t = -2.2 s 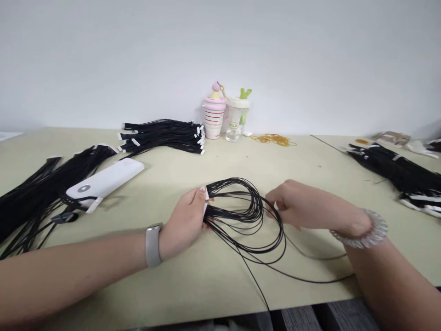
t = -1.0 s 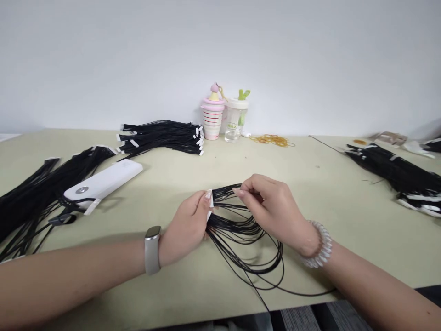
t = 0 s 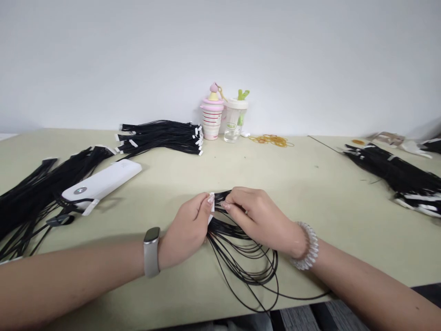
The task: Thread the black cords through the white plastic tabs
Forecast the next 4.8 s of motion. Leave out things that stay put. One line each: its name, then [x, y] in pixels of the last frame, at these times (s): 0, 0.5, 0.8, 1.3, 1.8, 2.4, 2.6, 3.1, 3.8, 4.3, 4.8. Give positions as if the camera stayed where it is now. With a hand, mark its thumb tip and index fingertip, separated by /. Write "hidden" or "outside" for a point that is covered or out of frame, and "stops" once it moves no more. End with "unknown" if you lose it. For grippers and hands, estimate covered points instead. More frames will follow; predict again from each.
black cord bundle with white tabs: [240, 239] [244, 226] [240, 220] [241, 223] [244, 234] [244, 238] [244, 238] [244, 239] [246, 234] [241, 222] [243, 223]
left hand: [214, 197]/[209, 216] [211, 192]/[209, 211] [207, 189]/[207, 209] [210, 190]/[209, 209] [212, 196]/[210, 217] [213, 197]/[209, 217] [214, 198]/[209, 218] [214, 198]/[211, 219] [213, 193]/[209, 214] stops
right hand: [227, 205]/[229, 215] [245, 208]/[261, 197] [256, 249]/[280, 257] [339, 151]/[340, 129] [241, 206]/[241, 212] [236, 209]/[234, 213] [237, 210]/[234, 212] [240, 211]/[242, 217] [241, 229]/[265, 227] [247, 236]/[258, 248] [257, 223]/[265, 229]

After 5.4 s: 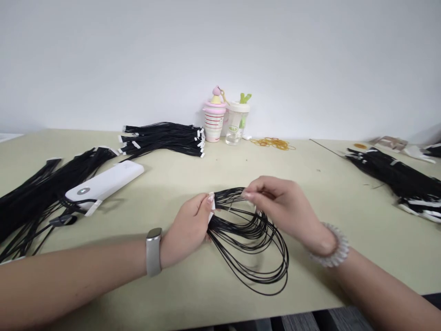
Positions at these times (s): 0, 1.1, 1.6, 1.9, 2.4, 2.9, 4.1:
black cord bundle with white tabs: [248, 232] [245, 234] [246, 235] [245, 233] [246, 235] [241, 241] [246, 249]
left hand: [216, 195]/[213, 216] [218, 195]/[212, 217] [218, 196]/[211, 217] [216, 196]/[211, 217] [216, 197]/[211, 217] [217, 197]/[210, 217] [220, 202]/[214, 221]
right hand: [249, 193]/[248, 194] [239, 201]/[248, 211] [238, 198]/[250, 211] [240, 200]/[247, 211] [238, 199]/[248, 213] [231, 206]/[231, 214] [228, 208]/[238, 227]

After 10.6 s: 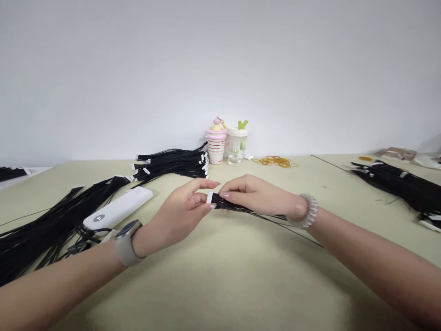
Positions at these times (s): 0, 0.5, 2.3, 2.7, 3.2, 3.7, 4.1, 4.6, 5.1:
black cord bundle with white tabs: [245, 209] [242, 212] [189, 177] [194, 146] [219, 120] [243, 226] [237, 241] [231, 238] [231, 237]
left hand: [216, 205]/[221, 189] [217, 194]/[214, 188] [146, 180]/[141, 177] [148, 140]/[143, 152] [158, 139]/[143, 155] [215, 201]/[211, 216] [205, 200]/[209, 214] [207, 199]/[208, 213] [201, 197]/[205, 211]
right hand: [225, 197]/[228, 212] [230, 194]/[237, 204] [344, 103]/[297, 84] [307, 150]/[241, 129] unknown

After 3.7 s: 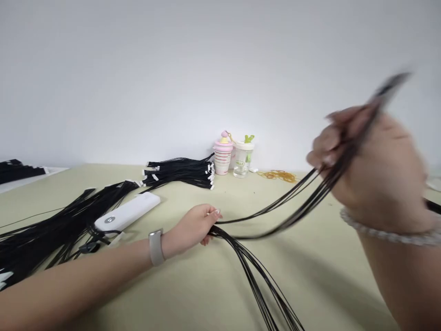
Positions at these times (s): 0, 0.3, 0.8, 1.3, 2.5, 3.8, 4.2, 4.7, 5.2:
black cord bundle with white tabs: [252, 232] [243, 250] [238, 246] [238, 245] [239, 252] [241, 255] [239, 256] [242, 261] [247, 262]
left hand: [224, 209]/[219, 223] [214, 207]/[217, 222] [216, 207]/[215, 221] [210, 204]/[212, 218] [211, 215]/[215, 229] [214, 212]/[217, 227] [214, 214]/[215, 230] [217, 220]/[218, 235] [218, 217]/[220, 229]
right hand: [345, 118]/[324, 130] [224, 210]/[236, 222] [230, 211]/[233, 208] [246, 233]/[250, 242] [219, 235]/[235, 242] [230, 216]/[236, 225] [230, 220]/[230, 227] [227, 220]/[228, 227] [239, 249]/[259, 261]

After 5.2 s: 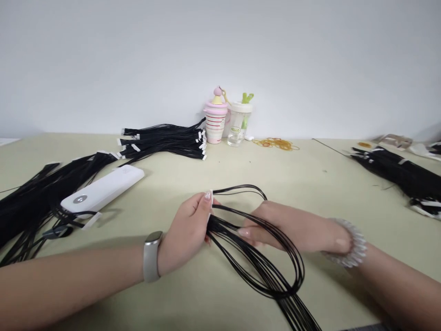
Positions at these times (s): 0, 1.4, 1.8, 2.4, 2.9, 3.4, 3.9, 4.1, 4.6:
black cord bundle with white tabs: [255, 250] [256, 251] [257, 255] [258, 261] [260, 263] [258, 255] [260, 256] stops
left hand: [215, 194]/[217, 208] [221, 197]/[223, 213] [222, 201]/[225, 214] [226, 206]/[223, 225] [227, 208]/[224, 225] [226, 202]/[223, 219] [221, 197]/[222, 210] [220, 199]/[223, 211] [224, 202]/[226, 216]
right hand: [245, 236]/[270, 246] [328, 143]/[330, 119] [247, 206]/[250, 212] [241, 209]/[242, 217] [242, 211]/[248, 218] [242, 210]/[249, 202] [244, 234]/[258, 246] [235, 228]/[246, 243] [238, 229]/[247, 238]

